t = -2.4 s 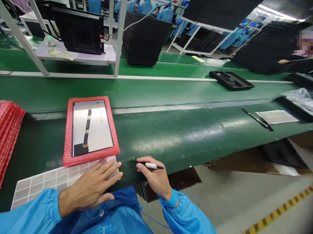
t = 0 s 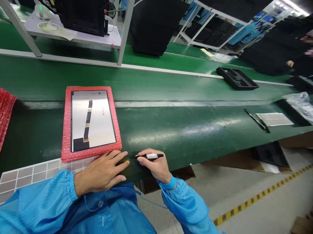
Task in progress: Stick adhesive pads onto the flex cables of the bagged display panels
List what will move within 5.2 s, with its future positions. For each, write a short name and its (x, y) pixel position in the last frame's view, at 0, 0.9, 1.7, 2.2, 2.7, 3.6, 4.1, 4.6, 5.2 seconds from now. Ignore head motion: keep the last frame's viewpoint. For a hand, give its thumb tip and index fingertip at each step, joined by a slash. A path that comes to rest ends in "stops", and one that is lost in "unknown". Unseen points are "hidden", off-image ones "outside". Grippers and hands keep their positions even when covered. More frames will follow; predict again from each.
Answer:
black tweezers with white band: (151, 156) (111, 129) (110, 129) (109, 130) (109, 130) (109, 130) (108, 130) (108, 131) (111, 130)
left hand: (123, 176)/(129, 163) (72, 157)/(79, 148) (72, 158)/(78, 148) (72, 158)/(78, 147) (73, 158)/(79, 148) (73, 161)/(80, 147) (74, 166)/(84, 146) (77, 166)/(86, 145) (83, 171)/(93, 144)
right hand: (137, 157)/(137, 156) (97, 132)/(103, 132) (96, 132)/(101, 132) (96, 132)/(101, 132) (96, 132)/(101, 133) (96, 133)/(101, 133) (96, 133)/(101, 133) (96, 133)/(101, 133) (99, 130)/(102, 131)

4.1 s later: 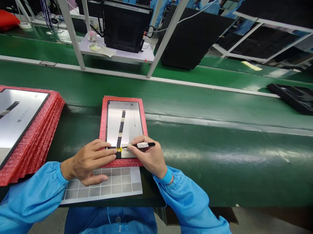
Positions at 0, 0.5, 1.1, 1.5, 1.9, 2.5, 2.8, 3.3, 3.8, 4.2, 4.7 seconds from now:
black tweezers with white band: (142, 145) (142, 145) (145, 145) (145, 145) (146, 145) (145, 145) (158, 148) (167, 190) (163, 188) (163, 187) (168, 189)
left hand: (107, 175)/(118, 157) (109, 176)/(120, 157) (112, 182)/(125, 156) (108, 181)/(124, 161) (106, 172)/(117, 155) (110, 180)/(123, 157) (110, 178)/(123, 161) (124, 205)/(133, 197) (129, 217)/(142, 194) (129, 218)/(141, 194) (127, 218)/(142, 195)
right hand: (129, 145)/(134, 146) (129, 145)/(134, 146) (132, 143)/(135, 145) (133, 143)/(135, 145) (132, 143)/(135, 145) (132, 143)/(135, 145) (142, 147)/(144, 145) (154, 188)/(153, 188) (150, 186)/(149, 186) (149, 185)/(149, 186) (152, 187)/(152, 186)

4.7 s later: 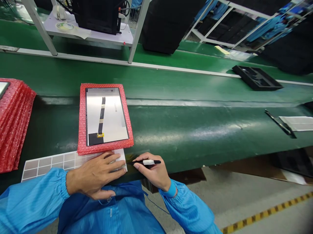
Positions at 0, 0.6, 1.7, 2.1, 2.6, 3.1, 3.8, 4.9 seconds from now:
black tweezers with white band: (148, 162) (147, 165) (126, 127) (126, 126) (125, 126) (125, 126) (125, 127) (128, 125)
grey adhesive pad: (122, 166) (122, 167) (101, 136) stops
left hand: (114, 193)/(127, 171) (112, 192)/(127, 172) (91, 147)/(94, 140) (92, 148)/(93, 139) (93, 147)/(94, 139) (92, 148)/(95, 140) (92, 155)/(98, 141) (96, 166)/(108, 141)
right hand: (134, 163)/(135, 162) (134, 167)/(135, 167) (114, 130)/(119, 131) (114, 131)/(120, 130) (114, 130)/(119, 129) (114, 129)/(119, 129) (114, 129)/(119, 129) (116, 126)/(119, 127)

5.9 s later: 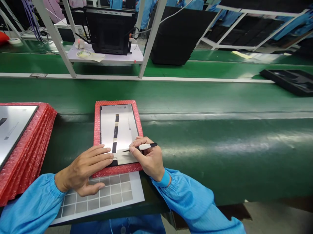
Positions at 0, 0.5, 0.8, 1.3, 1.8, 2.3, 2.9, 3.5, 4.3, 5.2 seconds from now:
black tweezers with white band: (144, 147) (144, 147) (143, 147) (143, 147) (144, 147) (143, 148) (160, 135) (150, 140) (144, 143) (160, 132)
display panel on red bubble bag: (117, 135) (117, 135) (117, 135) (117, 135) (117, 135) (117, 135) (117, 135) (119, 137) (119, 137) (97, 147)
left hand: (103, 181)/(113, 161) (105, 187)/(119, 162) (102, 186)/(116, 164) (105, 187)/(120, 165) (104, 168)/(112, 161) (108, 177)/(115, 161) (92, 139)/(92, 136) (97, 141)/(92, 150) (98, 141)/(91, 151) (80, 130)/(86, 129)
right hand: (131, 147)/(134, 148) (131, 147)/(133, 149) (131, 147)/(134, 149) (131, 147)/(134, 149) (131, 148)/(134, 149) (130, 148)/(133, 150) (151, 131)/(153, 141) (137, 141)/(147, 148) (137, 143)/(148, 148) (149, 129)/(151, 137)

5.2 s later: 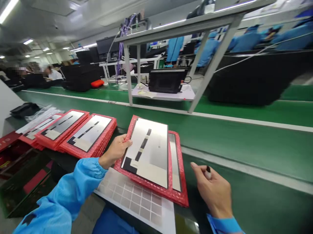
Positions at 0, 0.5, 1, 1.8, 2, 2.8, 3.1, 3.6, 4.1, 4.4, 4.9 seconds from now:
black tweezers with white band: (208, 173) (205, 172) (204, 172) (206, 175) (209, 172) outside outside outside outside outside outside
display panel on red bubble bag: (146, 152) (112, 141) (88, 133) (98, 133) stops
sheet of grey adhesive pads: (134, 200) (134, 200) (134, 200) (134, 200) (134, 200) (121, 193) (120, 191) (122, 187) (131, 182) stops
right hand: (192, 163)/(196, 175) (192, 163)/(195, 176) (190, 164)/(195, 176) (193, 165)/(196, 177) (195, 163)/(197, 174) outside/(201, 226) outside/(204, 226) outside outside outside outside

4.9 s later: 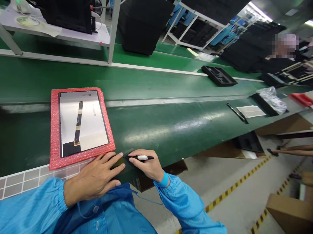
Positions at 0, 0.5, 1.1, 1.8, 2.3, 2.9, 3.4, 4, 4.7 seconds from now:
black tweezers with white band: (142, 157) (142, 158) (142, 156) (133, 137) (99, 130) (102, 131) (101, 131) (100, 131) (106, 127)
small yellow tape piece: hidden hidden hidden (102, 145) (75, 143) (77, 142) (77, 142) (77, 142) hidden
left hand: (118, 180)/(125, 167) (117, 181)/(124, 167) (117, 181)/(124, 167) (107, 182)/(109, 174) (65, 158)/(68, 154) (64, 157)/(67, 153) (65, 157)/(67, 152) (66, 158)/(69, 151) (72, 174)/(82, 147)
right hand: (130, 158)/(129, 158) (129, 159)/(128, 157) (130, 158)/(129, 157) (117, 139)/(121, 137) (83, 135)/(90, 136) (87, 134)/(93, 136) (87, 134)/(93, 136) (86, 134)/(92, 136) (90, 129)/(97, 131)

